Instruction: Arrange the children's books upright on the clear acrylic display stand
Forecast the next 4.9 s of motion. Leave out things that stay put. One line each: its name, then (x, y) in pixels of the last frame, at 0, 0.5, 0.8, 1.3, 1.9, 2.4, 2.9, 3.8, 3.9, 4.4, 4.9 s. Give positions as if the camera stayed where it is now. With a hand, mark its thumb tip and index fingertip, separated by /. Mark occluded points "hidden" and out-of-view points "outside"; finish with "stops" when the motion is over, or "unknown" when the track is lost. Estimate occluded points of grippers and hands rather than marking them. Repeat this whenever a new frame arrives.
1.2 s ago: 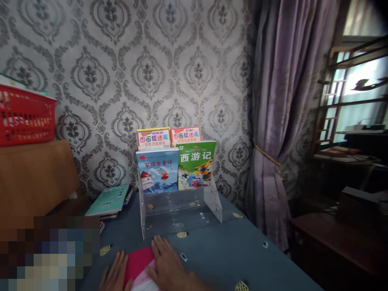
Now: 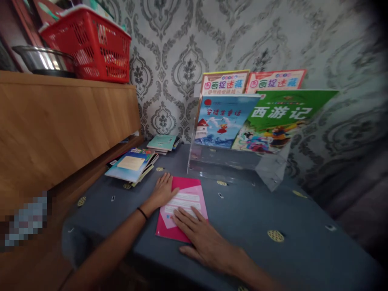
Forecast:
left hand: (176, 189)/(172, 177) (170, 185)/(171, 178) (171, 185)/(172, 179) (166, 183)/(171, 179) (160, 181)/(167, 178) (161, 183)/(169, 180) (160, 180)/(167, 178) (169, 182)/(171, 180) stops
right hand: (178, 251)/(170, 218) (178, 249)/(170, 221) (178, 248)/(172, 225) (181, 249)/(175, 230) (182, 235)/(176, 230) (178, 240)/(172, 219) (167, 184)/(166, 175) (166, 220)/(161, 208) (170, 242)/(163, 222) (197, 254)/(183, 227) (194, 191)/(189, 180)

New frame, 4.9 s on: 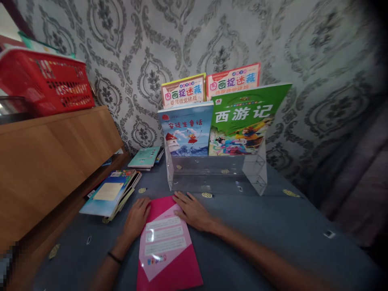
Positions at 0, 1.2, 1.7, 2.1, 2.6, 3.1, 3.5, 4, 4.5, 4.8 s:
pink picture puzzle book: (165, 238) (165, 238) (165, 238) (166, 222) (170, 202) (167, 190) (169, 225) (167, 239) (170, 232) (170, 232)
left hand: (149, 205)/(153, 203) (148, 207)/(154, 203) (150, 207)/(154, 202) (149, 207)/(154, 203) (148, 209)/(152, 199) (149, 186)/(156, 185) (151, 200)/(155, 204) (149, 186)/(151, 186) (169, 129)/(169, 131) (170, 126)/(166, 130)

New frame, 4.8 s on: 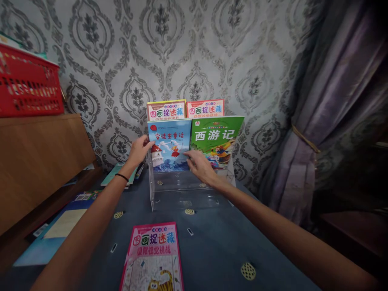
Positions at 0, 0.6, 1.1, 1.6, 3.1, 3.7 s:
teal and white storybook: (114, 175) (114, 175) (121, 172) (123, 170) outside (158, 290)
left hand: (154, 142)/(150, 145) (154, 143)/(149, 142) (131, 185)/(129, 176) (125, 173)/(128, 172) (141, 214)/(142, 216) (123, 246)/(128, 227)
right hand: (187, 159)/(181, 155) (187, 159)/(179, 150) (185, 159)/(179, 151) (184, 164)/(181, 154) (171, 281)/(171, 287) (125, 279)/(118, 258)

